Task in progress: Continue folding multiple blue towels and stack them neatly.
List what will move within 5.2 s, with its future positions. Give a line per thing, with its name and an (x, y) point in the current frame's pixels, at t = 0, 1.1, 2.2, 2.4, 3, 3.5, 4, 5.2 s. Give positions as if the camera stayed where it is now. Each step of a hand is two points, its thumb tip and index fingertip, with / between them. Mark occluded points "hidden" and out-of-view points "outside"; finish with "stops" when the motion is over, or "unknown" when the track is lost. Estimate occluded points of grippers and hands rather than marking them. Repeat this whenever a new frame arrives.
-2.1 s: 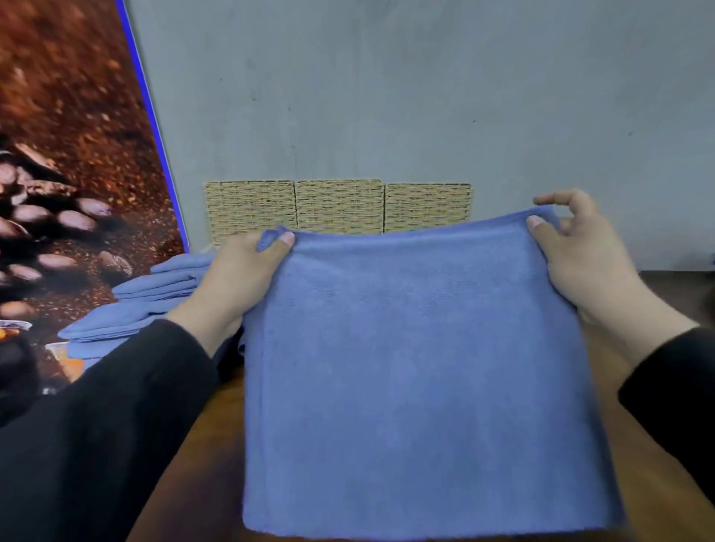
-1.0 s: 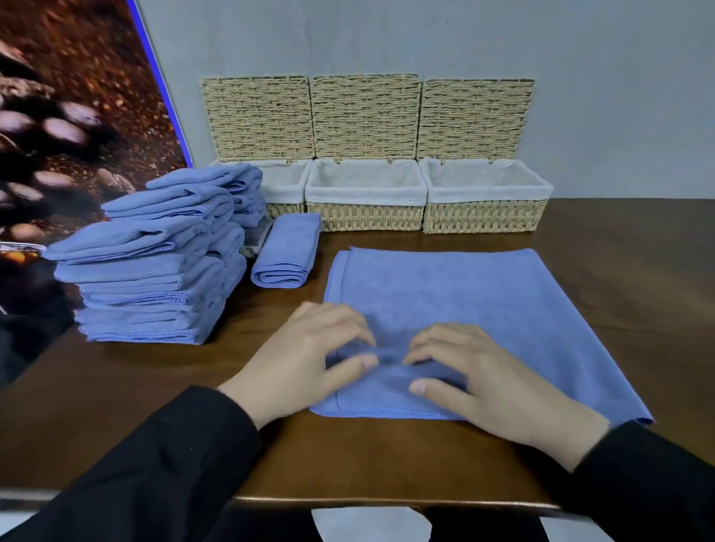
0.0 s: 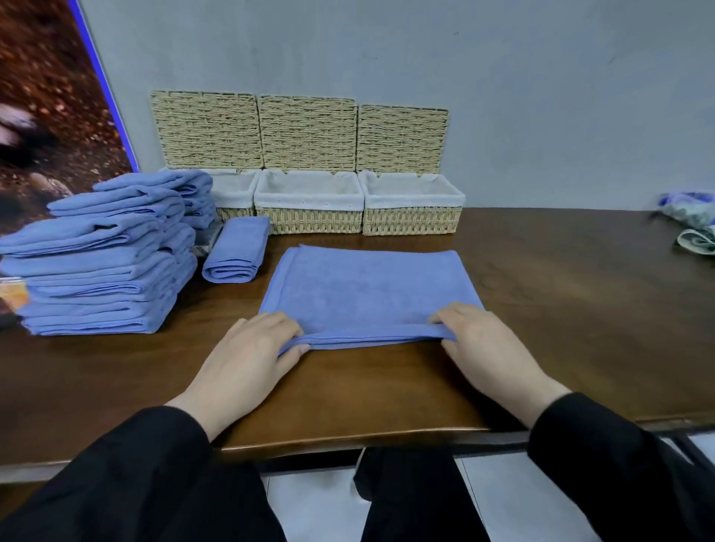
blue towel: (374, 296) (374, 322) (348, 306) (348, 306) (348, 306) (338, 287) (348, 307) (343, 291)
left hand: (308, 344)/(300, 351) (275, 280)/(270, 295) (326, 304)/(337, 291) (317, 297)/(328, 282) (312, 330)/(325, 306) (318, 339)/(332, 312) (318, 303)/(329, 300) (330, 280)/(340, 256)
right hand: (449, 339)/(433, 331) (477, 277)/(478, 291) (370, 287)/(363, 279) (371, 283)/(361, 273) (401, 332)/(378, 321) (374, 300)/(404, 322) (384, 279)/(370, 290) (357, 287)/(344, 266)

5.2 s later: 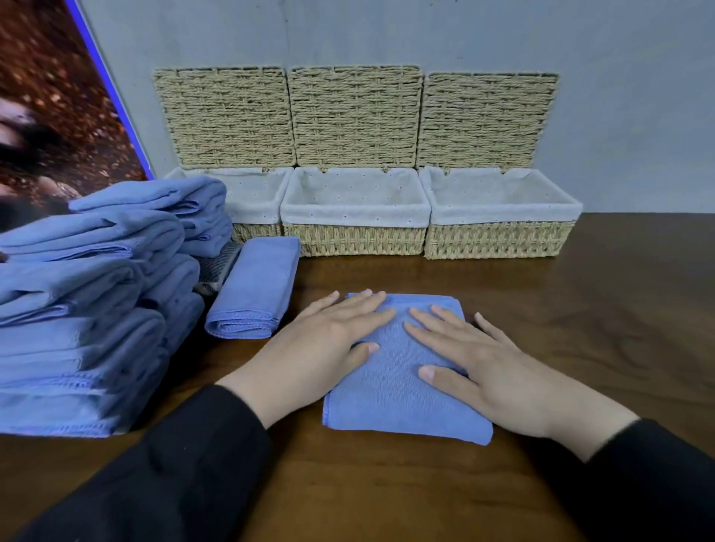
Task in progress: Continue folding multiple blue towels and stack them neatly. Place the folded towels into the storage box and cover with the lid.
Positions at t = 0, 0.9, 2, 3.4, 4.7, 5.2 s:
blue towel: (402, 369) (402, 349) (403, 362) (514, 243) (573, 316) (501, 256)
lidded wicker basket with white liner: (498, 215) (498, 215) (498, 215) (498, 215) (558, 288) (546, 301)
left hand: (382, 344)/(397, 304) (367, 374)/(357, 360) (389, 399)/(382, 320) (409, 266)/(408, 252) (475, 262)/(475, 251) (440, 260)/(443, 225)
right hand: (426, 372)/(402, 323) (439, 399)/(433, 364) (424, 418)/(399, 327) (539, 219)/(521, 240) (618, 267)/(614, 325) (511, 230)/(498, 257)

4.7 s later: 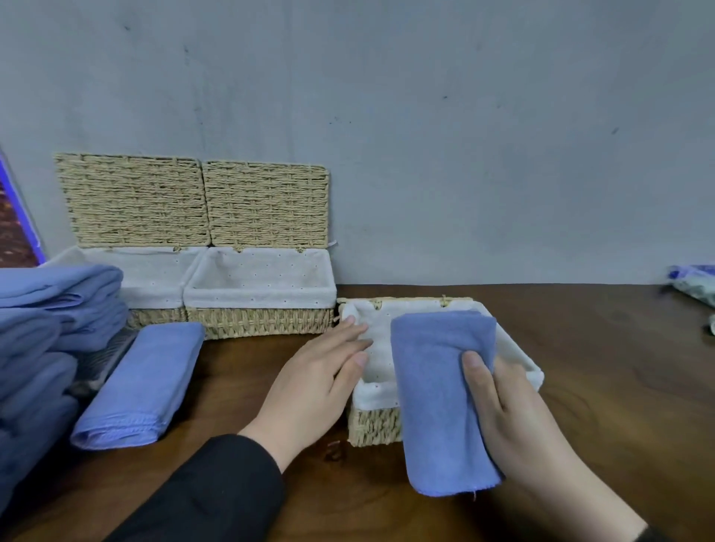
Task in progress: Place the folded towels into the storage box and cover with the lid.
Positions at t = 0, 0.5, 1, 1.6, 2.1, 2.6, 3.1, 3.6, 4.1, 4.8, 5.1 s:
blue towel: (444, 400) (388, 340) (392, 352) (375, 354) (365, 362) stops
blue towel: (145, 382) (145, 382) (145, 382) (145, 382) (145, 382) (149, 368) (165, 392) (303, 380) (449, 337) (440, 350) (434, 352)
lidded wicker basket with white liner: (436, 371) (421, 382) stops
left hand: (363, 351)/(371, 334) (331, 351)/(338, 314) (357, 365)/(372, 335) (354, 356)/(355, 321) (333, 363)/(337, 330) (157, 383)/(175, 391) (150, 365)/(129, 347) (244, 348)/(259, 319) (363, 392)/(358, 340) (363, 396)/(360, 344) (367, 390)/(360, 340)
right hand: (469, 357)/(477, 406) (399, 315)/(391, 339) (396, 319)/(428, 331) (372, 373)/(364, 338) (357, 333)/(363, 330) (182, 377)/(222, 357) (179, 390)/(213, 339) (323, 351)/(345, 290) (459, 331)/(461, 323) (454, 376)/(427, 337) (445, 372)/(421, 352)

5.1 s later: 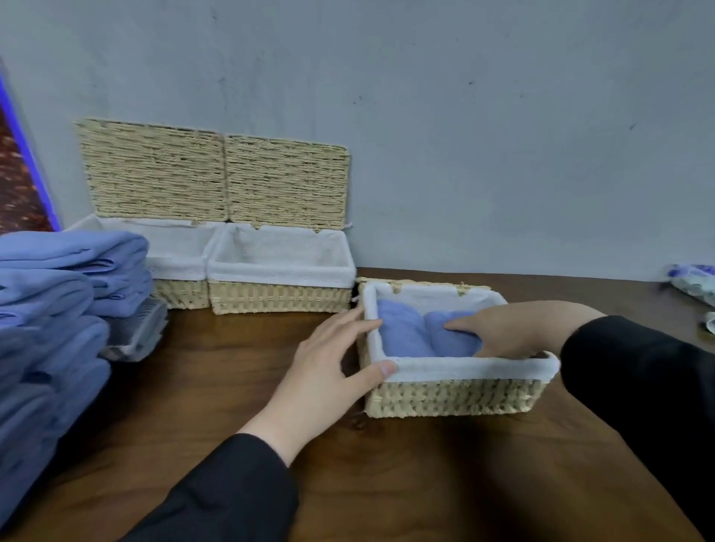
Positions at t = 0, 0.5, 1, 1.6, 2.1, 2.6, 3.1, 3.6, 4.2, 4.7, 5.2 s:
blue towel: (451, 333) (464, 345) stops
blue towel: outside outside outside outside (290, 314) (420, 312) (409, 318) (410, 327) stops
blue towel: outside outside outside outside outside outside outside outside outside outside (262, 328)
left hand: (395, 363)/(386, 317) (239, 392)/(234, 432) outside outside (289, 296)/(266, 300) (333, 340)/(337, 319) (370, 337)/(366, 301) (367, 343)/(366, 307) outside outside (250, 302)/(234, 326)
right hand: (462, 351)/(437, 333) (298, 323)/(302, 352) outside outside (282, 280)/(306, 275) (423, 292)/(416, 300) (399, 344)/(385, 286) (387, 325)/(381, 310) (21, 408)/(74, 376) outside (249, 288)/(289, 263)

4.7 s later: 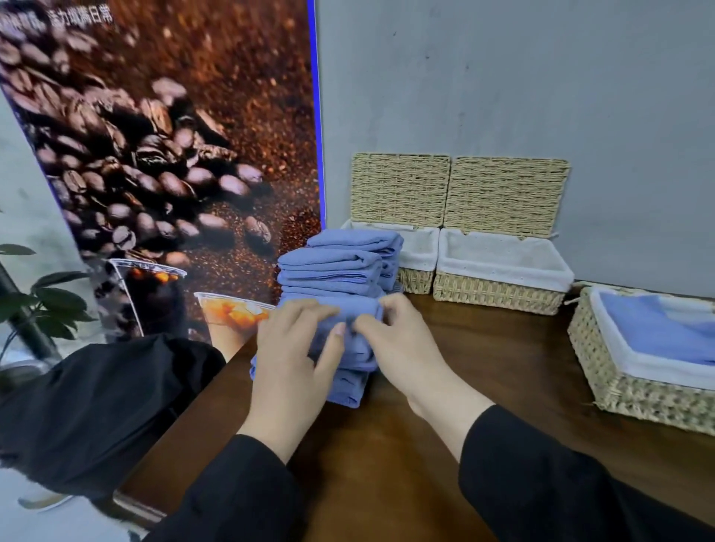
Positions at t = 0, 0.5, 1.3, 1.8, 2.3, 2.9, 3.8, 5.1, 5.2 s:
blue towel: (335, 326) (532, 304) outside (706, 347) outside outside outside hidden hidden
lidded wicker basket with white liner: (654, 358) (654, 358) (654, 358) (654, 358) (654, 358) (700, 408) outside (673, 290) (674, 288)
left hand: (336, 324)/(334, 312) (557, 279)/(534, 296) (609, 337)/(599, 302) (628, 340)/(627, 315) (640, 355)/(633, 322) (595, 289)/(590, 305) outside (631, 291)/(648, 263) (632, 291)/(646, 265)
right hand: (356, 321)/(369, 325) (569, 266)/(570, 256) outside (707, 356)/(688, 322) outside outside outside (681, 304)/(696, 280) (681, 296)/(694, 277)

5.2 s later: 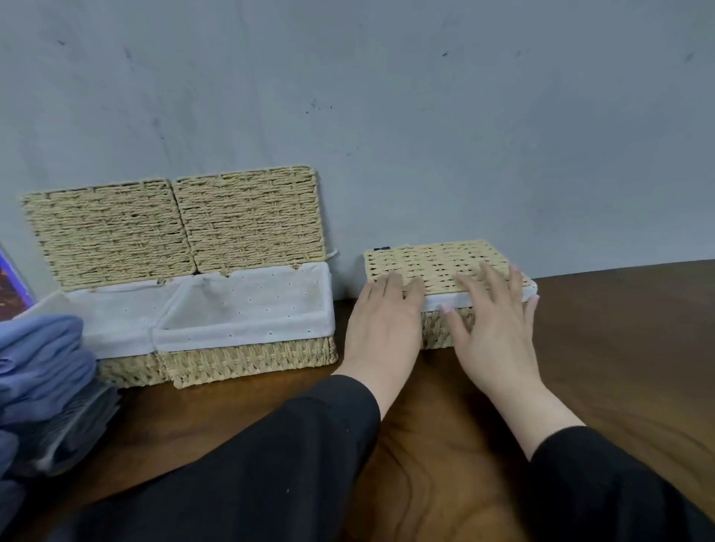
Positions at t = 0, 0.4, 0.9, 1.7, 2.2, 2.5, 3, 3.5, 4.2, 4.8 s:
blue towel: hidden hidden outside outside outside outside outside outside (268, 487) outside
lidded wicker basket with white liner: (248, 324) (248, 324) (258, 320) (252, 485) outside stops
left hand: (400, 312)/(411, 277) (307, 325)/(311, 288) (204, 341)/(214, 323) (104, 473)/(127, 412) outside outside outside outside (50, 492)/(122, 425) (109, 479)/(165, 419)
right hand: (448, 306)/(459, 277) (408, 312)/(409, 279) (255, 342)/(264, 320) outside outside outside outside outside (191, 526)/(217, 528) outside/(139, 526)

